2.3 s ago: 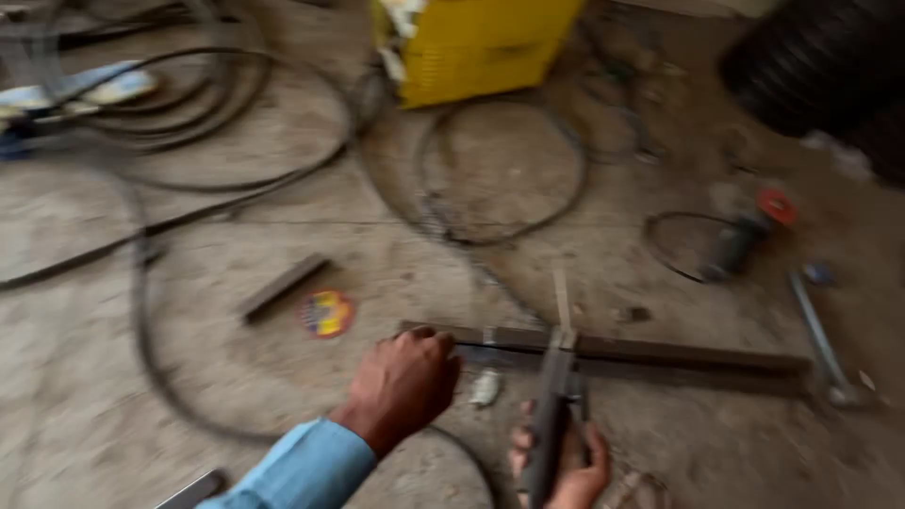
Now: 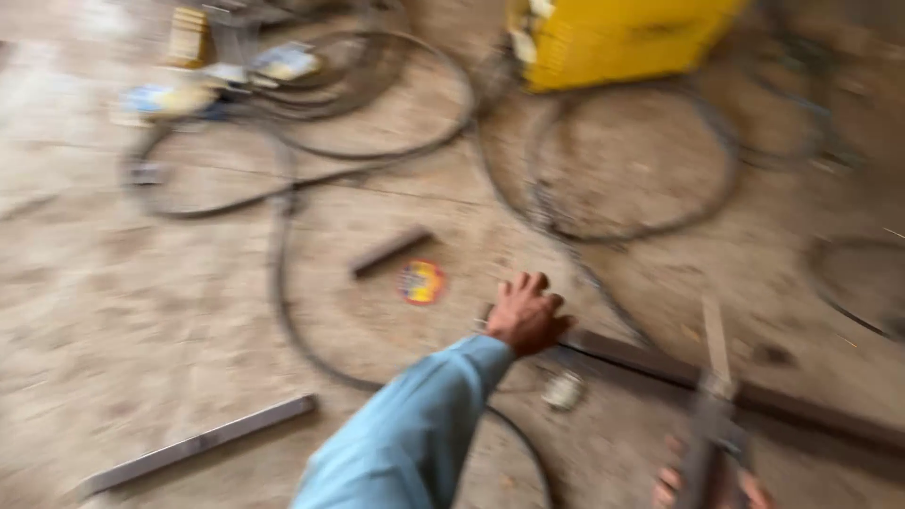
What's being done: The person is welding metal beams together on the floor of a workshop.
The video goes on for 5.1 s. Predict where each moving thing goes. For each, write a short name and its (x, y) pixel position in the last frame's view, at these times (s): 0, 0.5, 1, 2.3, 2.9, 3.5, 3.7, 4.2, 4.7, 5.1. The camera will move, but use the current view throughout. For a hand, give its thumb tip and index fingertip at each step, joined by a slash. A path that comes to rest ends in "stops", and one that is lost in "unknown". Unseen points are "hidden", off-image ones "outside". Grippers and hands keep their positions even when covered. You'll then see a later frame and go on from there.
welding electrode holder with rod: hidden hidden (660, 360) (811, 504) (750, 431) (755, 439) (708, 415) (681, 410) (688, 414) (688, 415)
short brown square metal tube: (526, 328) (526, 328) (477, 321) (524, 289) (513, 294) (499, 280) (498, 280) (494, 278) (494, 282) (496, 286)
left hand: (573, 328)/(559, 311) (614, 336)/(600, 322) (481, 299)/(478, 290) (499, 294)/(494, 297) (491, 298)/(493, 294) (468, 294)/(473, 285) (470, 291)/(465, 288) (475, 297)/(476, 284) (465, 294)/(467, 287) (462, 285)/(464, 289)

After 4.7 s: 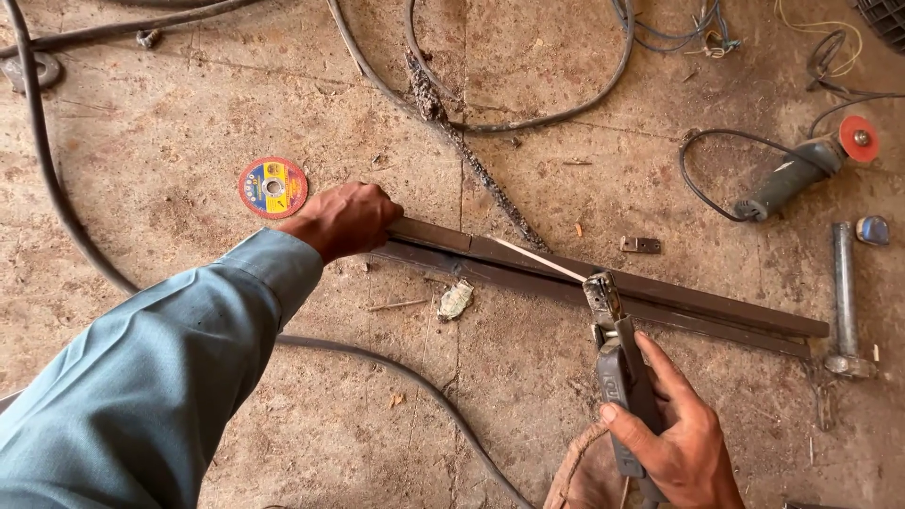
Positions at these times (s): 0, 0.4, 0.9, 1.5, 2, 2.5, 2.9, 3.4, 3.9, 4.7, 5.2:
welding electrode holder with rod: (622, 379) (621, 378) (620, 378) (615, 376) (609, 368) (608, 362) (605, 366) (593, 358) (583, 354) (596, 351) (588, 368)
right hand: (613, 410)/(646, 340) (607, 406)/(643, 338) (607, 405)/(642, 337) (602, 401)/(637, 333) (586, 406)/(627, 328) (579, 412)/(616, 328) (590, 397)/(619, 329) (574, 400)/(613, 324) (566, 401)/(595, 324) (570, 396)/(610, 323) (554, 418)/(587, 347)

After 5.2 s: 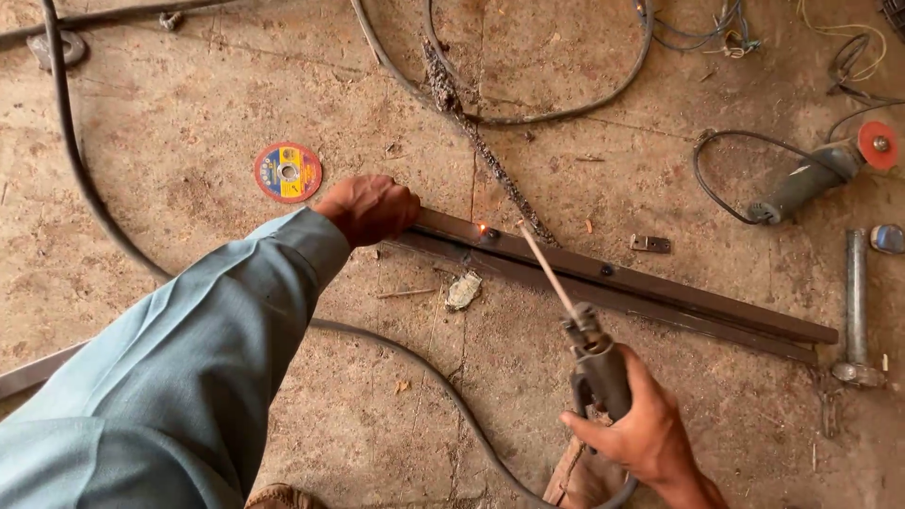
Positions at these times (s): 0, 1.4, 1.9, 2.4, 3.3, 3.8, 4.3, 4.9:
welding electrode holder with rod: (601, 372) (549, 377) (553, 386) (592, 386) (661, 234) (656, 231) (648, 226) (650, 233)
short brown square metal tube: (438, 223) (436, 220) (437, 221) (437, 221) (444, 198) stops
left hand: (408, 213)/(402, 220) (397, 205)/(396, 208) (407, 213)/(407, 200) (402, 208)/(399, 209) (399, 192)/(405, 174) (394, 194)/(402, 170) (390, 195)/(408, 177) (396, 192)/(402, 170)
right hand: (564, 420)/(601, 350) (545, 421)/(562, 348) (551, 421)/(565, 357) (570, 436)/(602, 366) (685, 230)/(632, 218) (683, 227)/(627, 221) (679, 222)/(621, 213) (679, 231)/(622, 216)

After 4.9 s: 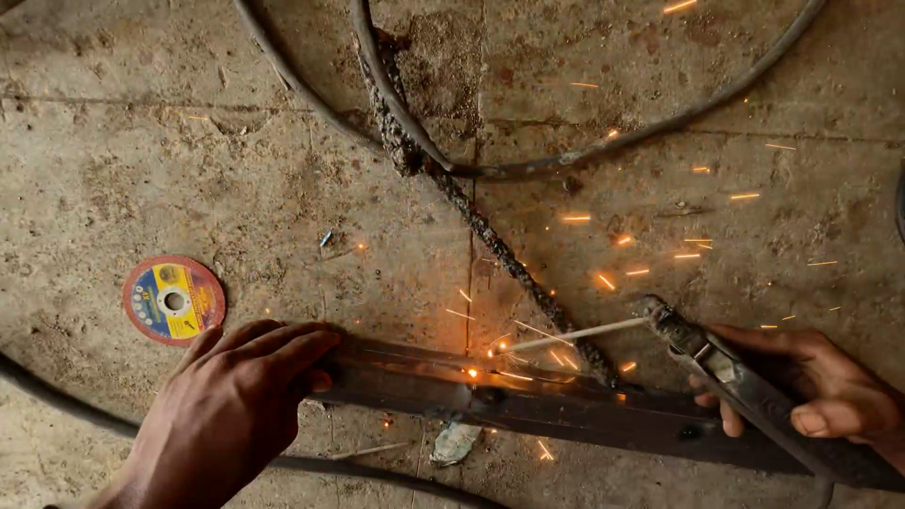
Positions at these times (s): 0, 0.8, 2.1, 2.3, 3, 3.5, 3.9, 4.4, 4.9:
welding electrode holder with rod: (742, 387) (780, 425) outside outside outside outside outside outside outside
short brown square metal tube: (389, 375) (386, 365) (387, 311) (392, 310) (389, 316) (386, 312) (392, 306) (385, 308) (384, 307)
left hand: (313, 383)/(328, 334) (320, 364)/(335, 318) (330, 302)/(307, 299) (336, 297)/(288, 273) (340, 301)/(318, 279) (334, 299)/(331, 284) (339, 287)/(330, 270) (325, 292)/(337, 276) (319, 294)/(337, 277)
right hand: (800, 417)/(698, 330) (806, 485)/(729, 358) outside outside/(662, 494) outside outside outside outside outside/(637, 484)

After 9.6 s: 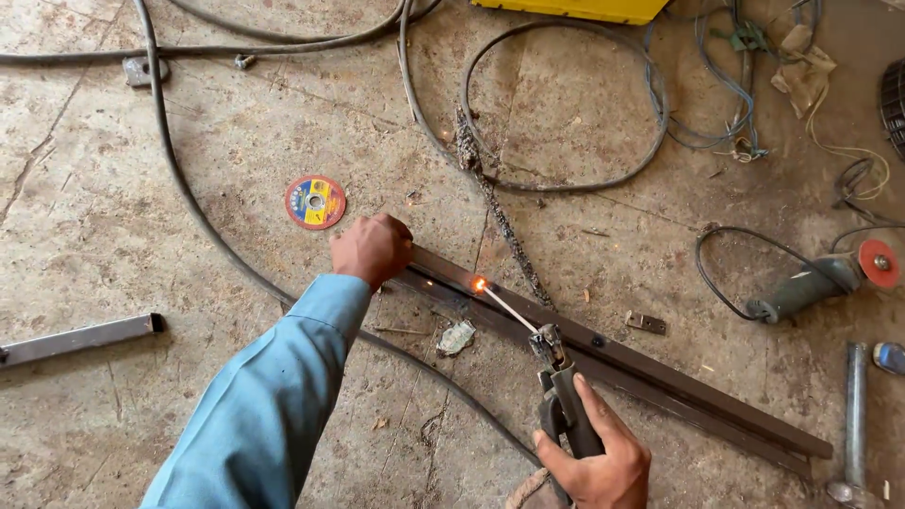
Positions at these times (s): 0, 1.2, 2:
welding electrode holder with rod: (567, 402) (566, 398) (662, 361)
left hand: (405, 246)/(407, 242) (408, 246)/(403, 237) (421, 286)/(421, 254)
right hand: (544, 437)/(583, 377) (539, 433)/(582, 372) (640, 411)/(642, 348)

